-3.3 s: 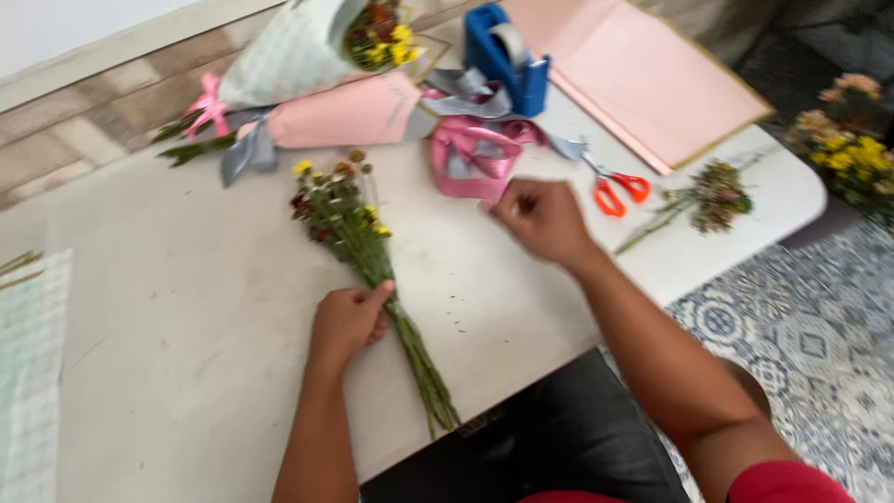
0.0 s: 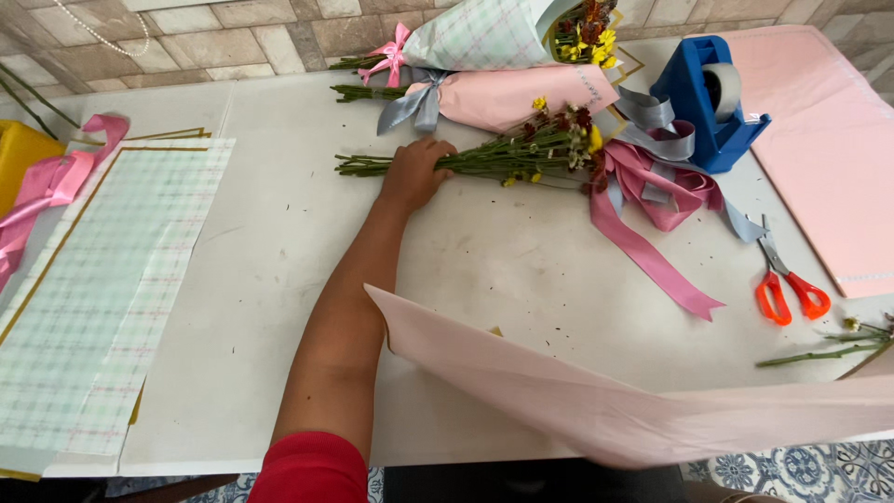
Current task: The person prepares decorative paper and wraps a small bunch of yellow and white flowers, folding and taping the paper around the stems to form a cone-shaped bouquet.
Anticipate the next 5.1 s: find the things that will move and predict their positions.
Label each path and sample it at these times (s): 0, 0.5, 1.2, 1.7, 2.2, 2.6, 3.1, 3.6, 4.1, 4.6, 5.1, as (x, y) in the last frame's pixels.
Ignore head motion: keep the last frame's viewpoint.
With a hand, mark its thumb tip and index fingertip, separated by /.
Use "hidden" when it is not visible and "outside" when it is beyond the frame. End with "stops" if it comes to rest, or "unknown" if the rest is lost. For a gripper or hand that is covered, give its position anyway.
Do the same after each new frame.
translucent pink wrapping paper with gold border: hidden hidden (505, 326) (498, 346) (505, 350) (513, 361) (518, 367) (519, 360) (517, 354) (519, 344) (529, 325)
left hand: (451, 169)/(455, 151) (352, 287)/(439, 232) (334, 438)/(340, 435) (358, 338)/(333, 290) (373, 304)/(359, 266) (404, 308)/(395, 279) (454, 312)/(450, 295) (445, 305)/(438, 305) (421, 310)/(413, 310) (408, 312)/(400, 310) (358, 333)/(353, 301)

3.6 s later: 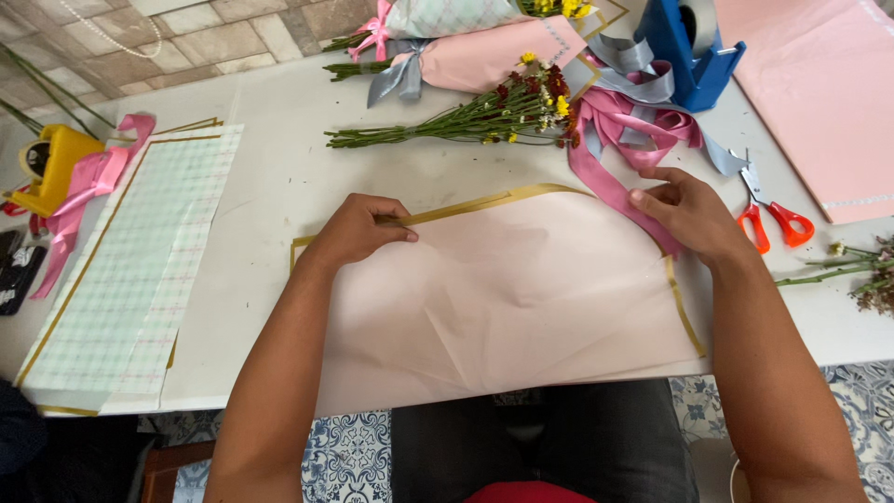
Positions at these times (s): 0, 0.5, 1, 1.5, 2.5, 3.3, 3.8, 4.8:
translucent pink wrapping paper with gold border: (503, 300) (500, 295) (506, 287) (511, 269) (505, 241) (507, 251) (508, 252) (483, 260)
left hand: (414, 239)/(408, 238) (393, 245)/(387, 245) (384, 249)/(380, 249) (342, 269)/(340, 245) (305, 291)/(295, 283) (499, 315)/(477, 258) (493, 316)/(480, 259) (484, 334)/(498, 299)
right hand: (630, 200)/(639, 176) (621, 212)/(636, 216) (634, 202)/(651, 197) (652, 196)/(672, 198) (681, 203)/(684, 199) (679, 210)/(683, 206) (473, 373)/(482, 299) (567, 342)/(588, 272)

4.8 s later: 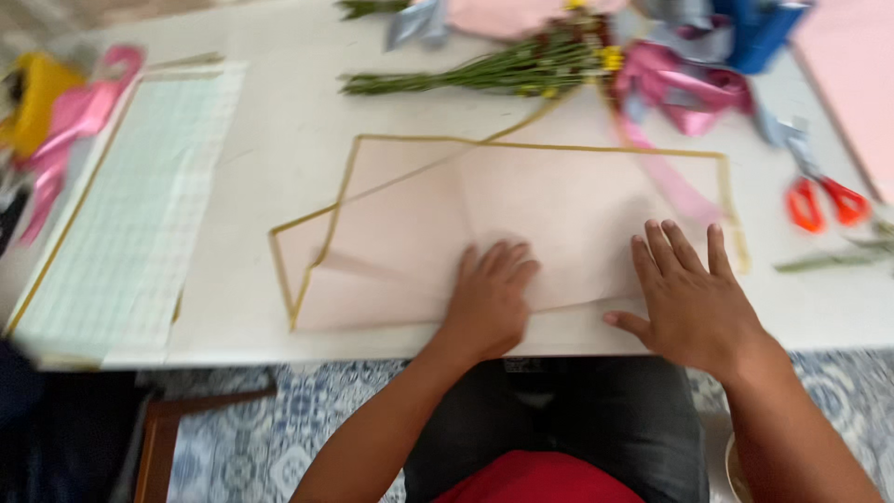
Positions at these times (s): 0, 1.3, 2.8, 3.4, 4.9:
translucent pink wrapping paper with gold border: (517, 224) (470, 228) (516, 226) (515, 221) (516, 218)
left hand: (515, 301)/(531, 266) (388, 317)/(350, 257) (405, 308)/(374, 247) (536, 355)/(523, 295) (446, 107)/(453, 66)
right hand: (602, 314)/(630, 241) (528, 298)/(531, 231) (703, 338)/(709, 272) (550, 364)/(549, 293) (554, 292)/(552, 266)

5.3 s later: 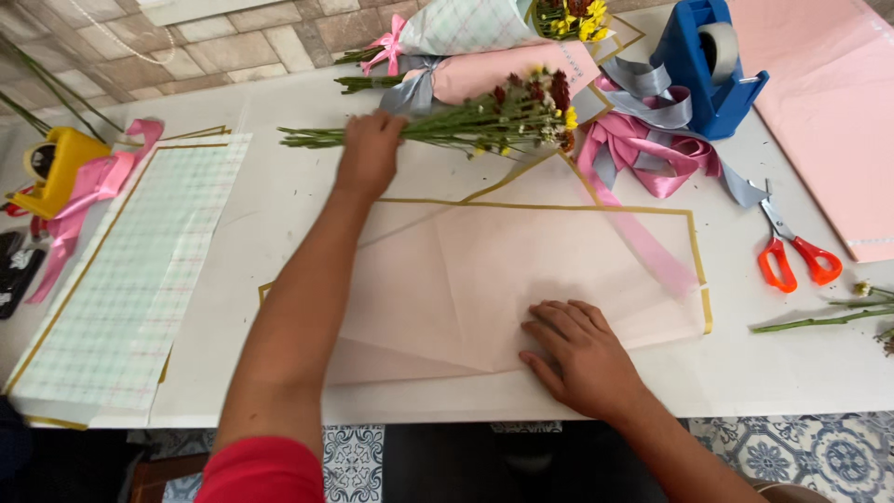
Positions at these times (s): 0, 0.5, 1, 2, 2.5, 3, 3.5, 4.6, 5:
bunch of yellow, white and dark red flowers: (440, 129) (426, 109) (519, 249) (458, 264) stops
translucent pink wrapping paper with gold border: (503, 282) (503, 282) (503, 282) (503, 282) (503, 282) (503, 282) (503, 282) (484, 280) (486, 282)
left hand: (396, 141)/(407, 125) (425, 169)/(412, 142) (484, 305)/(491, 297) (438, 348)/(434, 302) (396, 392)/(388, 344) (323, 439)/(338, 380) (345, 411)/(364, 377) (411, 387)/(428, 368) (358, 377)/(379, 355)
right hand: (525, 354)/(524, 326) (527, 325)/(524, 282) (492, 273)/(502, 283) (436, 280)/(475, 239) (450, 331)/(452, 304) (456, 332)/(457, 310) stops

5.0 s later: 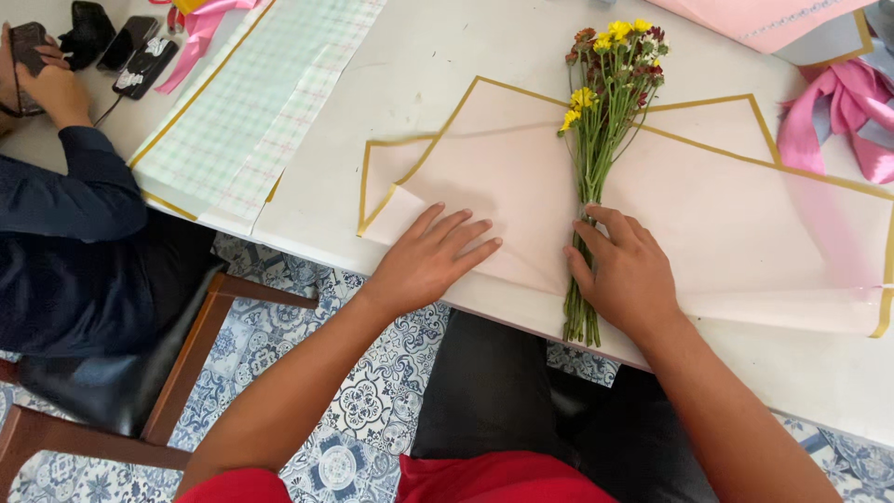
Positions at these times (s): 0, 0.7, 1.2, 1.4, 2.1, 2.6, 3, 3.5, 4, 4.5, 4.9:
bunch of yellow, white and dark red flowers: (592, 179) (581, 298) (584, 295) (644, 36) (659, 28) (662, 27) (665, 30) (662, 29) (642, 22) (675, 26) (665, 13)
translucent pink wrapping paper with gold border: (615, 210) (683, 179) (695, 182) (681, 171) (677, 177) (679, 188) (685, 185) (675, 166) (627, 117) (608, 128) (587, 140)
left hand: (462, 254)/(493, 240) (679, 157)/(663, 184) (723, 197)/(734, 199) (634, 267)/(656, 207) (588, 294)/(599, 224) (592, 300)/(627, 248) (593, 298)/(624, 248) (592, 301)/(622, 246) (594, 295)/(589, 238) (596, 295)/(590, 295) (596, 298)/(588, 305)
right hand: (571, 247)/(578, 226) (599, 257)/(600, 247) (595, 278)/(596, 236) (606, 231)/(606, 217) (684, 234)/(697, 257) (702, 225)/(721, 241) (700, 299)/(720, 251) (713, 234)/(708, 244) (606, 193)/(603, 202) (525, 176)/(538, 201) (498, 204)/(508, 218)

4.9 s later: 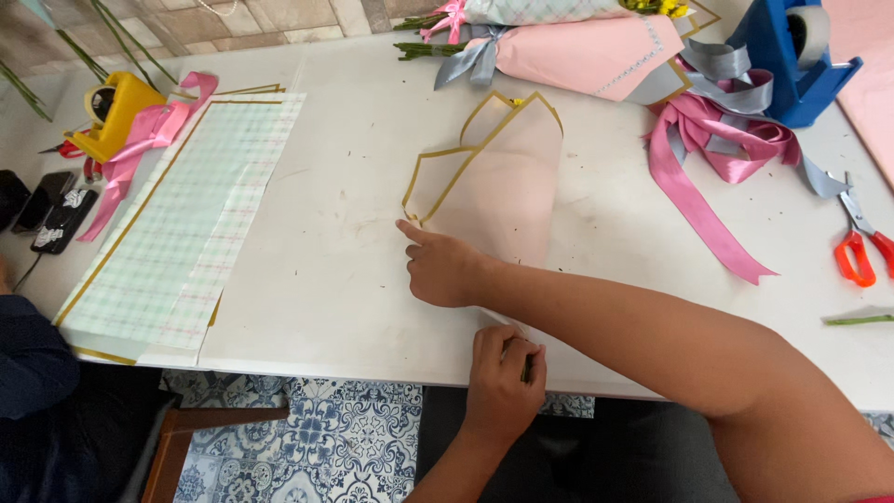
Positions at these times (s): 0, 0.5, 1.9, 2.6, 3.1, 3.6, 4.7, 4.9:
bunch of yellow, white and dark red flowers: (517, 103) (525, 354) (550, 275) (579, 115) (575, 115) (550, 119) (509, 144) (516, 139)
translucent pink wrapping paper with gold border: (496, 203) (484, 209) (546, 97) (561, 90) (561, 87) (552, 85) (514, 136) (519, 136)
left hand: (537, 344)/(532, 353) (537, 341)/(521, 317) (548, 198)/(530, 189) (551, 179)/(547, 182) (544, 170)/(551, 169) (539, 178)/(537, 167) (520, 155)/(522, 148) (525, 159)/(522, 156)
right hand: (434, 275)/(447, 285) (481, 256)/(487, 253) (551, 231)/(553, 224) (612, 178)/(592, 192) (606, 175)/(586, 200) (586, 188)/(565, 210) (575, 196)/(541, 212) (551, 221)/(543, 229)

